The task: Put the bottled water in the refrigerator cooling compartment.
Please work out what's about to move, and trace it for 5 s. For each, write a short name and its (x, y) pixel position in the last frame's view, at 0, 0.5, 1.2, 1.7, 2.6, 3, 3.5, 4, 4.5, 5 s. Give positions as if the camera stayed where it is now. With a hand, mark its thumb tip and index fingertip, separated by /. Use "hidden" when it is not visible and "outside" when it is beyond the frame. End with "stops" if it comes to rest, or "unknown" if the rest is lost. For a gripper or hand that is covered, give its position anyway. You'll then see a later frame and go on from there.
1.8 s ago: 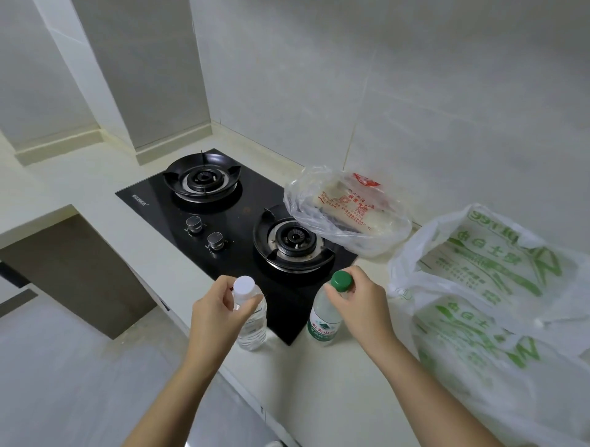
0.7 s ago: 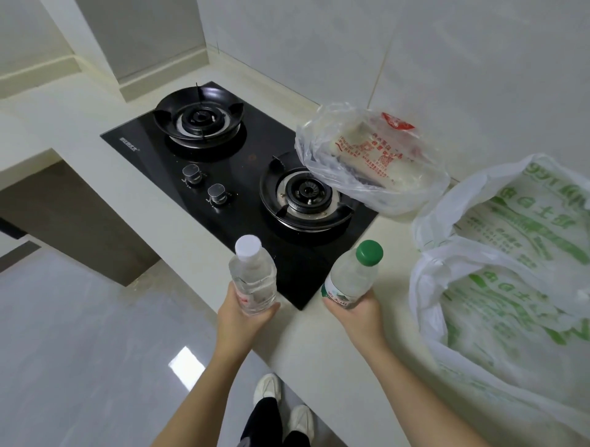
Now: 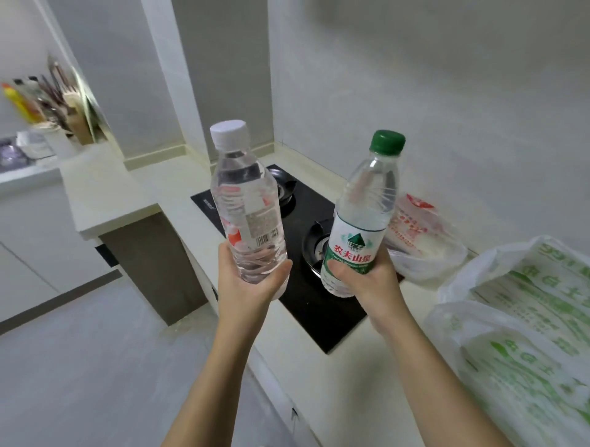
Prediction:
white-capped water bottle: (250, 214) (107, 235) hidden hidden hidden hidden hidden hidden hidden hidden
green-capped water bottle: (360, 218) (247, 210) outside hidden hidden hidden hidden hidden hidden hidden
left hand: (291, 261)/(257, 231) (182, 282)/(122, 250) outside unknown
right hand: (327, 268)/(344, 237) (225, 274)/(241, 228) outside unknown

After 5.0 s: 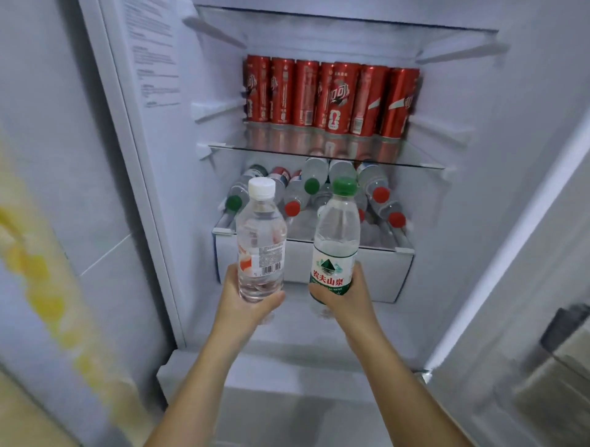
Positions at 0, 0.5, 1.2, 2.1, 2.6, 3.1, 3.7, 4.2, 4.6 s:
white-capped water bottle: (261, 249) (259, 258) (259, 260) (243, 262) (239, 261) (234, 260) (241, 263) (241, 262) (215, 189)
green-capped water bottle: (336, 247) (321, 263) (312, 266) (310, 263) (300, 188) (279, 179) (287, 166) stops
left hand: (286, 299)/(261, 269) (278, 298)/(256, 272) (264, 274)/(242, 256) (259, 220)/(252, 219) (249, 218)/(244, 219) (243, 218)/(234, 218) (254, 223)/(246, 222) (265, 222)/(247, 220) (236, 189)/(222, 169)
right hand: (310, 287)/(329, 261) (297, 295)/(316, 277) (295, 273)/(322, 249) (309, 224)/(319, 229) (314, 170)/(316, 165) (267, 200)/(266, 187) (275, 183)/(276, 168) (279, 191)/(276, 170) (282, 192)/(277, 172)

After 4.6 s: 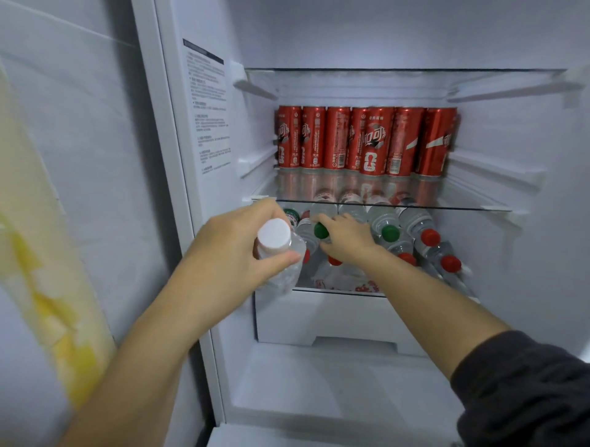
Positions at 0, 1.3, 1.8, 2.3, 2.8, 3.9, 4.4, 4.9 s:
white-capped water bottle: (280, 258) (293, 215) stops
left hand: (302, 256)/(287, 235) (289, 228)/(291, 210) (290, 236)/(282, 218) (287, 226)/(293, 238) (298, 246)/(311, 253) (353, 232)/(363, 234) (379, 241)/(388, 241) (373, 245)/(380, 242)
right hand: (322, 240)/(315, 218) (332, 241)/(319, 214) (333, 244)/(328, 221) (326, 229)/(312, 230) (357, 248)/(345, 249) (393, 236)/(386, 236) (428, 236)/(421, 237) (434, 238)/(424, 232)

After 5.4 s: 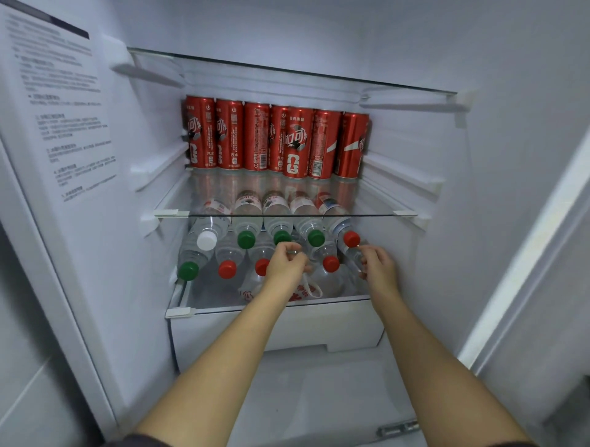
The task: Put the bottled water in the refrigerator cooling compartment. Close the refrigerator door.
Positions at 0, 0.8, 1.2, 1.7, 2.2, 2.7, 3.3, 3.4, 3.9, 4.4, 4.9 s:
white refrigerator door: (549, 313) (549, 313) (549, 313) (549, 313) (549, 313) outside outside outside (493, 274) (370, 241) (312, 179)
left hand: (302, 255)/(302, 247) outside/(297, 396) outside unknown
right hand: (361, 249)/(358, 251) outside/(395, 388) outside outside unknown

